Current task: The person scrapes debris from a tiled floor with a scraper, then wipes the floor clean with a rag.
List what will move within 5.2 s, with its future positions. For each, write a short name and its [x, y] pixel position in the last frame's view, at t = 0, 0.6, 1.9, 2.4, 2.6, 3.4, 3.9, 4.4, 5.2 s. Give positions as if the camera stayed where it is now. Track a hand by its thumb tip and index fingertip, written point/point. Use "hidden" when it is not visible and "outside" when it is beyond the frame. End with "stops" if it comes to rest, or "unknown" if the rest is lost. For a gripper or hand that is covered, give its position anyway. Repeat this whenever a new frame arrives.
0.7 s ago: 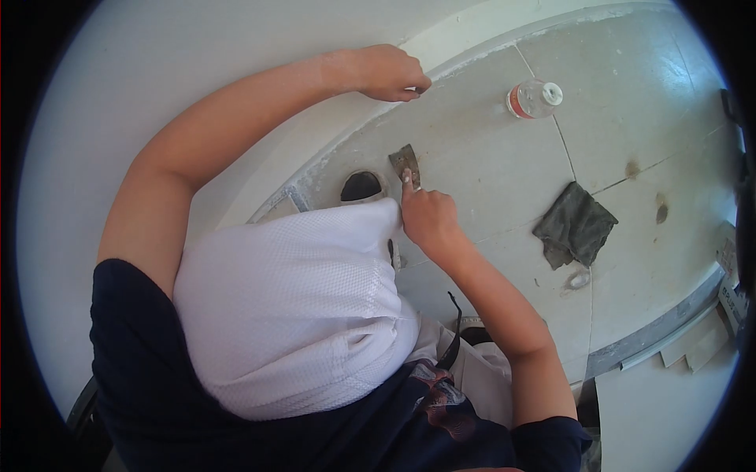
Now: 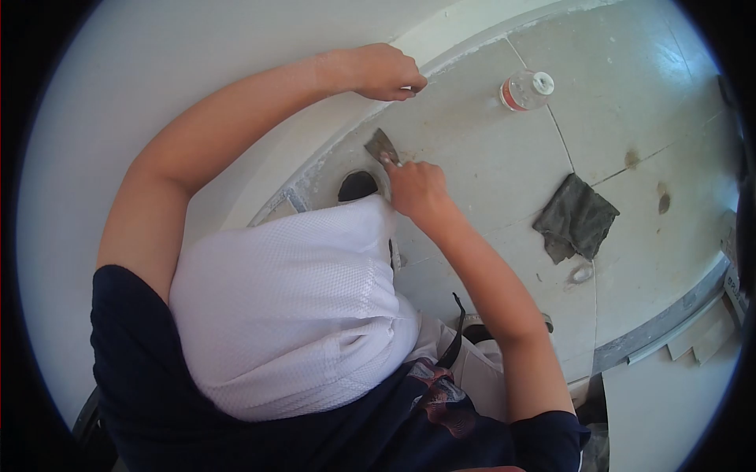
metal putty knife scraper: [387, 156] [379, 162] [446, 148] [462, 101] [467, 102] [589, 127] [589, 115] stops
right hand: [405, 187]/[392, 156] [393, 186]/[378, 161] [444, 176]/[442, 147] [472, 135]/[471, 113] [475, 136]/[477, 115] [608, 147]/[604, 149] [605, 133]/[600, 137] stops

